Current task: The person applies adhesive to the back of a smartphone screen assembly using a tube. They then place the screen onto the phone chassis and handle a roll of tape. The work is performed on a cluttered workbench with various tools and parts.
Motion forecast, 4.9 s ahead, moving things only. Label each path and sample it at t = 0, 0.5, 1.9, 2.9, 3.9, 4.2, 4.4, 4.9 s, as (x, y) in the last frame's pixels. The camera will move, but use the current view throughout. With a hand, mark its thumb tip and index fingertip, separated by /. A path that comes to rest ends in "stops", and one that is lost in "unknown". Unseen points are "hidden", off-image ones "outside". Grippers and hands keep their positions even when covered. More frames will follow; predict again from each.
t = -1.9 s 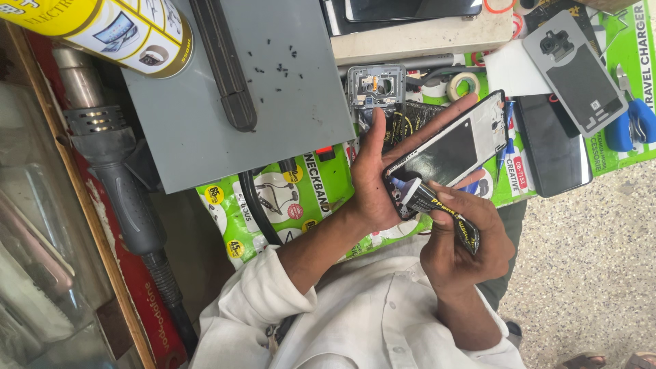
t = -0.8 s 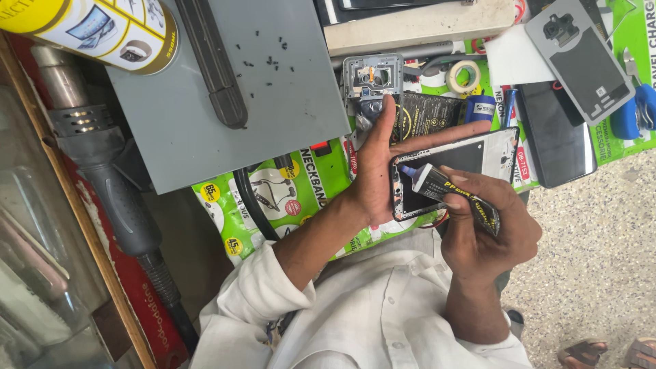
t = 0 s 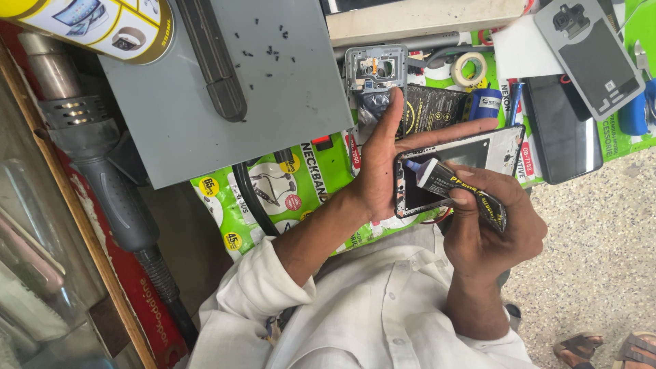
black adhesive tube: (460, 188) (461, 188) (460, 189) (462, 195) (464, 195) (463, 195) (464, 194) (478, 186)
right hand: (458, 180)/(468, 178) (457, 182)/(468, 180) (458, 181)/(470, 179) (458, 186)/(469, 185) (458, 185)/(472, 185) (459, 187)/(470, 188) (460, 185)/(473, 184) (494, 190)/(501, 181)

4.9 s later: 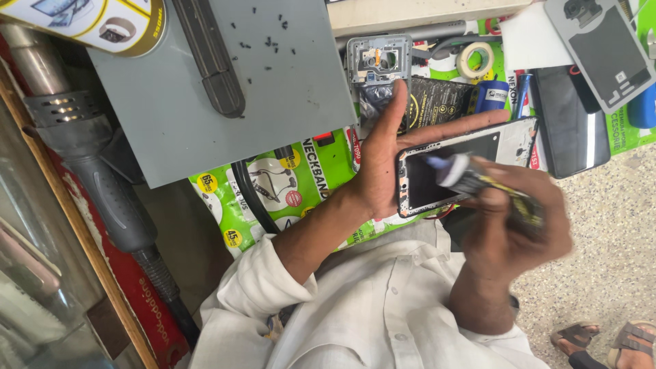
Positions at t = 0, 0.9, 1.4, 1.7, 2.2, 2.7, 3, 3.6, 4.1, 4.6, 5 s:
phone chassis with black panel: (465, 161) (475, 171) (460, 145) (464, 146) (449, 119) (453, 148) (453, 158) (444, 161) (448, 105) (427, 121) (415, 111)
black adhesive tube: (484, 183) outside (566, 111) (550, 107) (556, 94) (549, 101) stops
blue tool with red wire: (492, 97) (492, 97) (492, 97) (492, 97) (492, 97) (492, 97) (492, 97) (492, 97) (492, 97) (492, 97) (490, 126)
left hand: (388, 92)/(498, 126) (382, 79)/(518, 119) (370, 68)/(499, 90) (364, 70)/(505, 88) (354, 41)/(492, 56) (354, 69)/(500, 88) (397, 64)/(507, 99) (390, 63)/(455, 70) (415, 124)/(484, 56) (353, 68)/(485, 72) (335, 74)/(458, 56)
right hand: (500, 188)/(508, 177) outside (571, 108)/(579, 113) (527, 106)/(546, 87) (516, 108)/(594, 56) (584, 118)/(618, 57) (491, 160)/(531, 85) (476, 168)/(517, 101) (460, 135)/(526, 84) (451, 154)/(509, 126) (470, 159)/(536, 118)

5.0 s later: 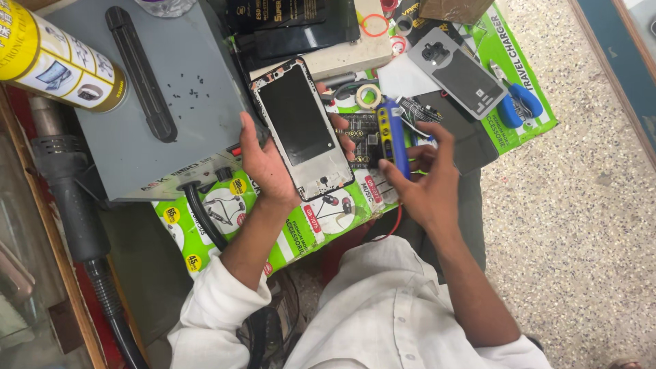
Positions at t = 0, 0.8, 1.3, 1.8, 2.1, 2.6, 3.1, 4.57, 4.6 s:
phone chassis with black panel: (302, 129) (305, 123) (303, 125) (301, 120) (302, 120) (305, 124) (369, 211) (324, 164) (324, 165)
blue tool with red wire: (393, 140) (415, 243) hidden hidden hidden hidden hidden hidden hidden
left hand: (235, 112)/(322, 92) (244, 111)/(330, 104) (248, 112)/(325, 106) (250, 108)/(321, 95) (250, 106)/(323, 94) (265, 112)/(327, 98) (346, 210)/(388, 228) (293, 168)/(358, 148) (291, 166)/(356, 144)
right hand: (385, 167)/(422, 127) (412, 266)/(415, 230) (357, 213)/(359, 187) (331, 190)/(334, 167) (333, 191)/(335, 170) (406, 219)/(404, 209) (449, 121)/(456, 114) (469, 195)/(476, 190) (467, 204)/(474, 200)

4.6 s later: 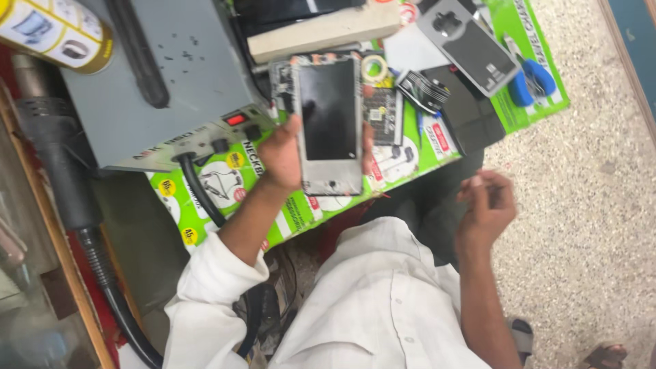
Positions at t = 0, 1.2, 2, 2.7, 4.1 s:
phone chassis with black panel: (330, 124) (321, 154) (287, 124) (323, 113) (332, 117)
left hand: (296, 122)/(365, 104) (272, 142)/(332, 135) (236, 123)/(302, 107) (287, 104)/(344, 76) (311, 95)/(358, 97)
right hand: (475, 179)/(482, 174) (343, 184)/(352, 165) (418, 150)/(436, 141) (394, 187)/(400, 169) (447, 287)/(447, 276)

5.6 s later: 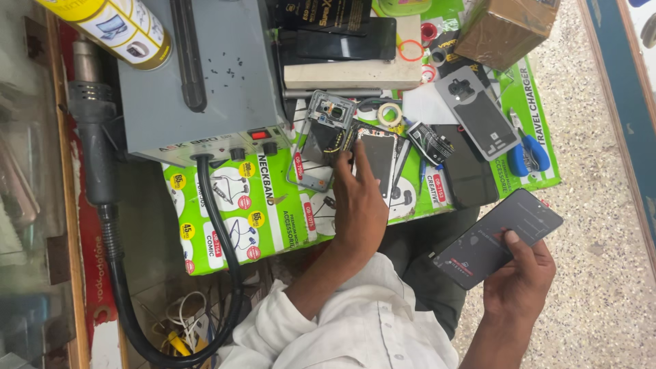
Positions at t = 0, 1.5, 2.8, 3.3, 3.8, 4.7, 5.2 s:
phone chassis with black panel: (377, 164) (353, 162) stops
phone screen with orange flex cable: (497, 238) (233, 203) (345, 136) (350, 134) (345, 135) (346, 133) (343, 124)
grey phone housing frame: (323, 140) (393, 60) (358, 29) stops
left hand: (375, 181)/(356, 141) (217, 252)/(274, 176) (321, 102)/(385, 129) (313, 95)/(383, 127) (316, 106)/(380, 130) (321, 105)/(381, 133) (324, 105)/(378, 139)
right hand: (512, 237)/(515, 222) (369, 137)/(377, 115) (370, 95)/(363, 64) (356, 74)/(340, 63) (355, 81)/(343, 71) (348, 84)/(345, 71) (354, 91)/(345, 76)

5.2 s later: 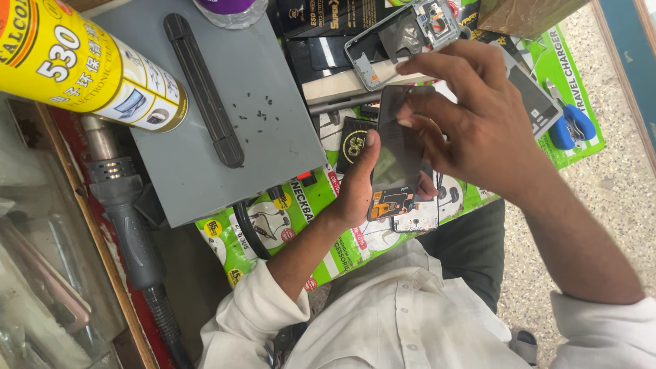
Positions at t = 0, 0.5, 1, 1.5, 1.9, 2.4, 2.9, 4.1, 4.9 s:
phone screen with orange flex cable: (397, 154) (397, 154) (394, 153) (389, 152) (387, 150) (396, 154) (397, 154) (384, 146) (385, 146)
clear protective film: (396, 108) (398, 119) (400, 127) (405, 134) (403, 147) (426, 154) (441, 152) (497, 146) (524, 40)
left hand: (368, 131)/(428, 158) (364, 132)/(429, 166) (354, 133)/(422, 151) (351, 134)/(417, 138) (347, 127)/(407, 125) (354, 127)/(420, 133) (356, 124)/(421, 130) (344, 122)/(408, 129) (346, 121)/(411, 128)
right hand: (413, 121)/(408, 110) (421, 141)/(417, 126) (424, 153)/(415, 139) (417, 175)/(412, 155) (425, 184)/(418, 166) (458, 172)/(459, 168) (479, 162)/(486, 156) (550, 154)/(555, 156) (564, 36)/(568, 32)

